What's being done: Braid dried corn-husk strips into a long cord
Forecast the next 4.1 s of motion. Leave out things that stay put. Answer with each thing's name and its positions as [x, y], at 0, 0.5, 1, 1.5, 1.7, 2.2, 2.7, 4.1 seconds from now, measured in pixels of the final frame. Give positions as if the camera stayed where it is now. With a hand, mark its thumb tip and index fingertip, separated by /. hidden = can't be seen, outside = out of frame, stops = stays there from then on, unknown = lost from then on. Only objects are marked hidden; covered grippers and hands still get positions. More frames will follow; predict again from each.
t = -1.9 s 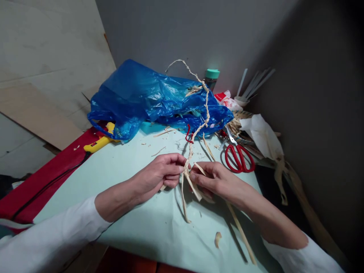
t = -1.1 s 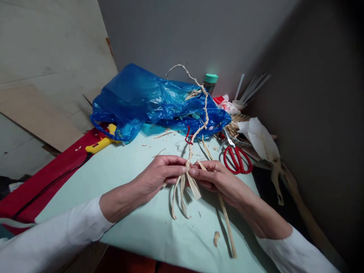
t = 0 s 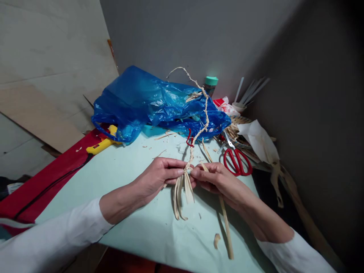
left hand: [189, 172]/[193, 166] [190, 173]/[191, 167] [189, 175]/[187, 173] [192, 176]/[190, 172] [192, 174]/[191, 171] [193, 176]/[190, 174] [194, 181]/[193, 176] [190, 185]/[190, 182]
right hand: [190, 170]/[193, 185] [185, 179]/[195, 193] [196, 169]/[203, 181] [195, 180]/[197, 188] [194, 180]/[195, 178] [200, 183]/[200, 190] [204, 186]/[206, 194] [191, 196]/[184, 192]

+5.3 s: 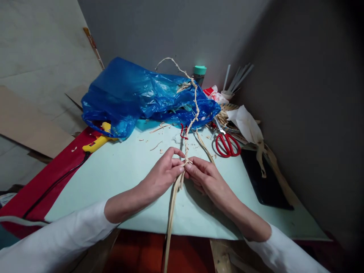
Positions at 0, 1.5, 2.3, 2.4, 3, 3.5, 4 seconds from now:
dried corn-husk strip: [205, 149] [205, 149] [205, 149] [199, 141] [200, 170] [199, 173] [226, 223]
left hand: [187, 167]/[185, 159] [192, 168]/[189, 170] [191, 163]/[186, 166] stops
right hand: [186, 165]/[188, 176] [189, 169]/[188, 173] [205, 144]/[206, 142] [203, 144]/[202, 144] [202, 177]/[204, 184] [200, 180]/[203, 189] [200, 179]/[204, 192]

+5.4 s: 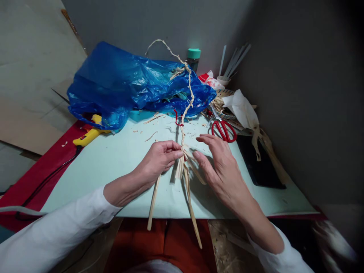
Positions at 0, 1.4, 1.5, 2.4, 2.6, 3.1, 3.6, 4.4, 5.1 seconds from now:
dried corn-husk strip: [191, 206] [189, 166] [188, 163] [210, 223] [210, 220] [223, 222] [225, 229] [223, 225] [222, 221]
left hand: [186, 152]/[183, 154] [188, 158]/[184, 159] [188, 157]/[184, 157] [177, 160]/[181, 157] [176, 161]/[177, 170] [191, 168]/[191, 174] [186, 160]/[184, 160] [180, 164]/[179, 165] [185, 159]/[182, 158]
right hand: [194, 153]/[195, 144] [189, 175]/[182, 178] [184, 171]/[185, 178] [181, 156]/[184, 172] [182, 157]/[183, 175] [187, 156]/[182, 165] [185, 161]/[180, 162] [189, 178]/[182, 174] [189, 159]/[185, 162]

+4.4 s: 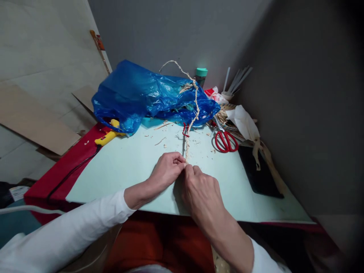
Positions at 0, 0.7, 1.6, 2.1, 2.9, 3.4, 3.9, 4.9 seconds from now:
dried corn-husk strip: [220, 212] [221, 206] [216, 222] [214, 212] [221, 218] [219, 210] hidden hidden
left hand: [186, 166]/[185, 167] [191, 162]/[188, 161] [181, 169]/[182, 174] [194, 175]/[190, 180] [192, 166]/[195, 166] [190, 165]/[190, 164] [193, 160]/[190, 166] [186, 165]/[184, 166]
right hand: [194, 180]/[187, 177] [195, 162]/[191, 165] [187, 163]/[186, 178] [191, 163]/[187, 172] [193, 167]/[189, 163] [194, 167]/[193, 163] [193, 166]/[194, 169] [185, 142]/[187, 146]

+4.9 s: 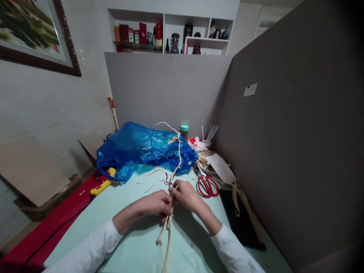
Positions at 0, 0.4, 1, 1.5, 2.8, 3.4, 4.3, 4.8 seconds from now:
braided corn-husk cord: [177, 169] [176, 168] [185, 162] [187, 164] [181, 166] [186, 161] [179, 164] [185, 170]
red twist tie: [168, 181] [169, 177] [180, 164] [181, 167] [175, 171] [177, 175] [171, 170] [175, 173]
left hand: [169, 214]/[168, 214] [170, 211]/[165, 210] [174, 189]/[170, 193] [170, 183]/[169, 191] [177, 179]/[174, 181] [177, 180]/[177, 182] [176, 178]/[174, 177] [176, 179]/[174, 178]
right hand: [171, 189]/[173, 192] [174, 187]/[174, 187] [184, 167]/[182, 175] [183, 169]/[185, 174] [176, 173]/[177, 175] [184, 170]/[184, 169] [176, 175]/[176, 172] [178, 182]/[178, 185]

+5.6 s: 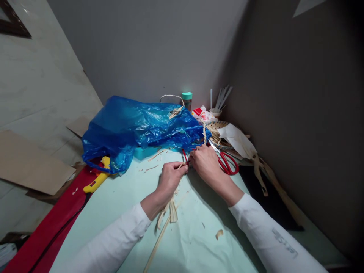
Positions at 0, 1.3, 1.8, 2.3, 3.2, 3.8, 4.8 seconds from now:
braided corn-husk cord: [204, 141] [188, 146] [191, 148] [190, 147] [193, 151] [180, 153] [197, 147]
red twist tie: [187, 159] [183, 161] [183, 160] [183, 159] [183, 155] [188, 155] [193, 153]
left hand: [188, 167]/[188, 172] [183, 165]/[182, 170] [183, 163]/[183, 170] [184, 163]/[185, 161] [185, 164]/[184, 162] [178, 157]/[176, 158] [194, 161]/[193, 163]
right hand: [193, 157]/[194, 162] [186, 164]/[187, 169] [188, 163]/[188, 169] [189, 155]/[187, 158] [187, 161]/[186, 163] [193, 159]/[190, 162] [201, 143]/[201, 147]

